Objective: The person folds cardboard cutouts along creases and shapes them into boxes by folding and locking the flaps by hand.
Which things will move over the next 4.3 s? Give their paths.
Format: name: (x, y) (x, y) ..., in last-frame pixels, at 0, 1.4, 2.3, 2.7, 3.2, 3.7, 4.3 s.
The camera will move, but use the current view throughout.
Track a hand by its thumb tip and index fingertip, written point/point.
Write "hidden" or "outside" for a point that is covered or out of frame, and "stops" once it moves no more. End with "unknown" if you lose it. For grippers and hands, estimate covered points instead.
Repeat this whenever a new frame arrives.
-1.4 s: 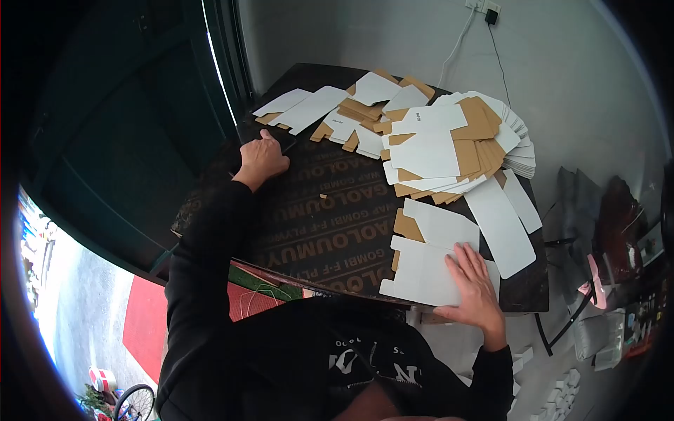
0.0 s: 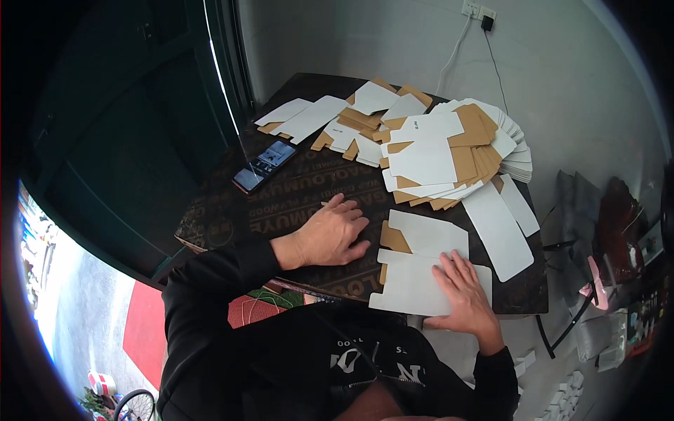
white and brown cardboard box cutout: (427, 263) (470, 217) (465, 172) (462, 170) (461, 166) (431, 238) (431, 238)
left hand: (361, 250)/(359, 225) (375, 296)/(390, 268) (253, 149)/(250, 151) (258, 155)/(256, 157) (240, 159)/(245, 151) (226, 182)/(228, 172) (235, 215)/(234, 192)
right hand: (428, 316)/(436, 269) (485, 261)/(482, 229) (460, 202)/(465, 174) (459, 204)/(466, 175) (452, 198)/(459, 169) (266, 181)/(250, 165) (315, 129)/(304, 105)

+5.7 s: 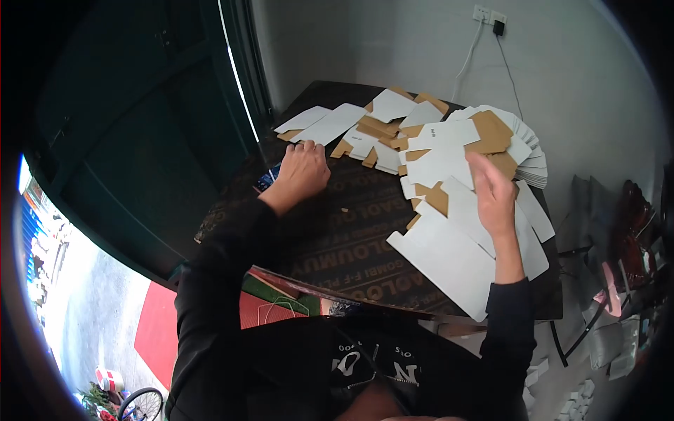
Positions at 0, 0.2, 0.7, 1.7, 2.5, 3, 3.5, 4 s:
white and brown cardboard box cutout: (451, 242) (451, 242) (451, 242) (451, 242) (433, 174) (394, 166) (404, 191) (415, 203)
white and brown cardboard box cutout: (319, 123) (322, 122) (293, 117) (287, 171) stops
left hand: (322, 163)/(318, 154) (327, 148)/(320, 141) (281, 138)/(274, 135) (350, 211)/(330, 204) (379, 169)/(400, 169) (382, 170)/(381, 158) (387, 184)/(388, 179) (395, 192)/(396, 189)
right hand: (476, 179)/(469, 158) (502, 185)/(499, 171) (502, 184)/(496, 172) (510, 257)/(512, 257) (486, 206)/(493, 208) (459, 187)/(460, 201) (454, 195)/(447, 189) (460, 192)/(452, 189)

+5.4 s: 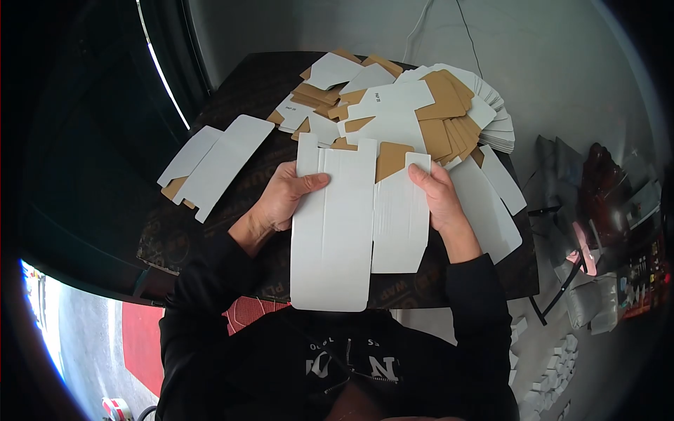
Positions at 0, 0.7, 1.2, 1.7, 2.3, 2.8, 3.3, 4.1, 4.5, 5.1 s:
white and brown cardboard box cutout: (360, 216) (360, 191) (362, 159) (374, 145) (389, 139) (385, 140) (330, 87) (363, 118) (383, 135) (392, 151)
left hand: (325, 176)/(330, 174) (322, 170)/(333, 180) (318, 166)/(324, 163) (330, 181)/(336, 165) (328, 177)/(324, 147) (330, 183)/(351, 148) (291, 143)/(301, 134) (306, 154)/(313, 154) (317, 164)/(326, 164) (329, 183)/(345, 192)
right hand: (412, 168)/(403, 168) (432, 155)/(419, 156) (417, 163)/(406, 160) (428, 156)/(421, 155) (431, 158)/(424, 153) (428, 158)/(417, 155) (440, 157)/(428, 154) (580, 230)/(578, 186) (463, 143)/(448, 138) (467, 148)/(451, 150)

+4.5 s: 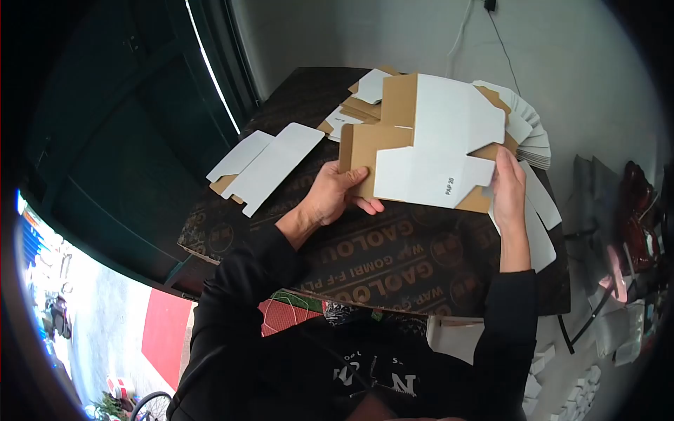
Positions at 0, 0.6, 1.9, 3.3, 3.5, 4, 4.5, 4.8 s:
white and brown cardboard box cutout: (427, 145) (435, 159) (431, 147) (433, 167) (442, 157) (411, 234) (409, 246) (408, 245)
left hand: (365, 168)/(373, 170) (377, 186)/(390, 196) (346, 149)/(339, 141) (377, 192)/(381, 172) (345, 165)/(328, 133) (360, 171)/(369, 166) (367, 203)/(375, 181) (364, 205)/(372, 183)
right hand: (499, 154)/(486, 150) (504, 160)/(489, 162) (491, 167)/(483, 168) (492, 182)/(487, 161) (510, 175)/(510, 154) (464, 271)/(453, 256) (467, 299)/(452, 283) (410, 253)/(403, 229)

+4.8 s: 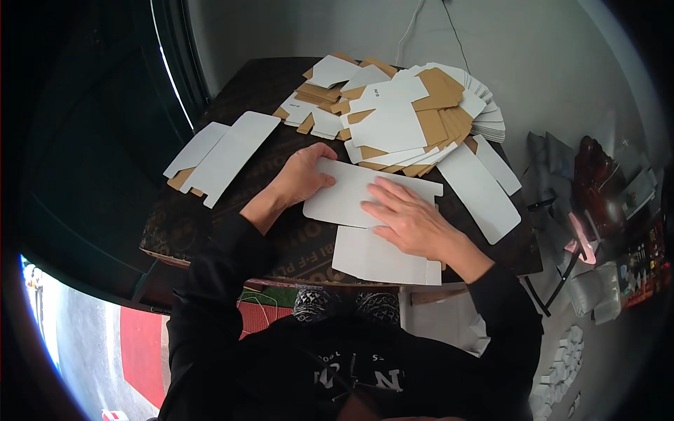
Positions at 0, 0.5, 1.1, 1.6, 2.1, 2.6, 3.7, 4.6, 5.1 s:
white and brown cardboard box cutout: (376, 219) (377, 220) (368, 207) (355, 164) (362, 162) (374, 155) (381, 140) (366, 170) (374, 185)
left hand: (327, 184)/(333, 161) (325, 184)/(329, 157) (320, 156)/(327, 136) (288, 119)/(287, 102) (292, 117)/(290, 99) (287, 109)/(305, 104) (329, 136)/(313, 117) (331, 150)/(331, 163) (334, 151)/(333, 164)
right hand: (379, 225)/(369, 201) (356, 225)/(343, 194) (388, 176)/(379, 153) (440, 136)/(430, 139) (429, 144)/(423, 141) (437, 149)/(428, 135) (399, 172)/(402, 178) (395, 192)/(386, 180) (386, 208)/(373, 186)

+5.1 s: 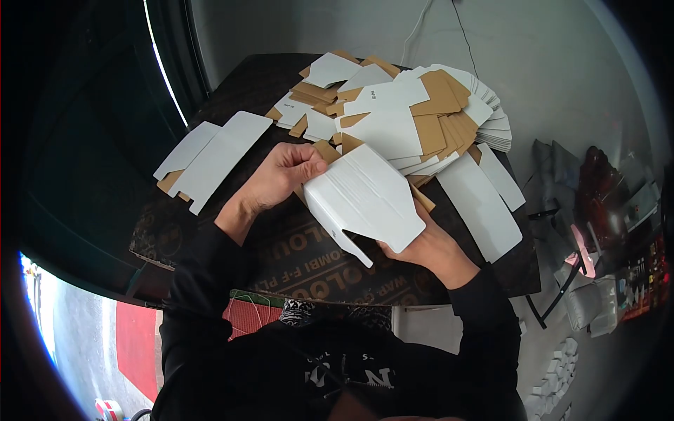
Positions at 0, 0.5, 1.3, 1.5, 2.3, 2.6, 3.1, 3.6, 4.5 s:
white and brown cardboard box cutout: (363, 200) (375, 185) (374, 198) (381, 187) (418, 125) (430, 155) (403, 196) (402, 208) (396, 218)
left hand: (321, 161)/(320, 175) (326, 155)/(335, 144) (309, 144)/(321, 162) (330, 179)/(329, 187) (305, 124)/(330, 122) (339, 156)/(364, 161) (355, 175)/(353, 142) (351, 194)/(339, 132) (357, 230)/(358, 159)
right hand: (376, 225)/(361, 202) (377, 213)/(368, 186) (392, 228)/(378, 203) (394, 220)/(385, 190) (492, 162)/(516, 96) (500, 142)/(482, 107) (464, 168)/(453, 141) (465, 187)/(474, 129) (446, 186)/(446, 147)

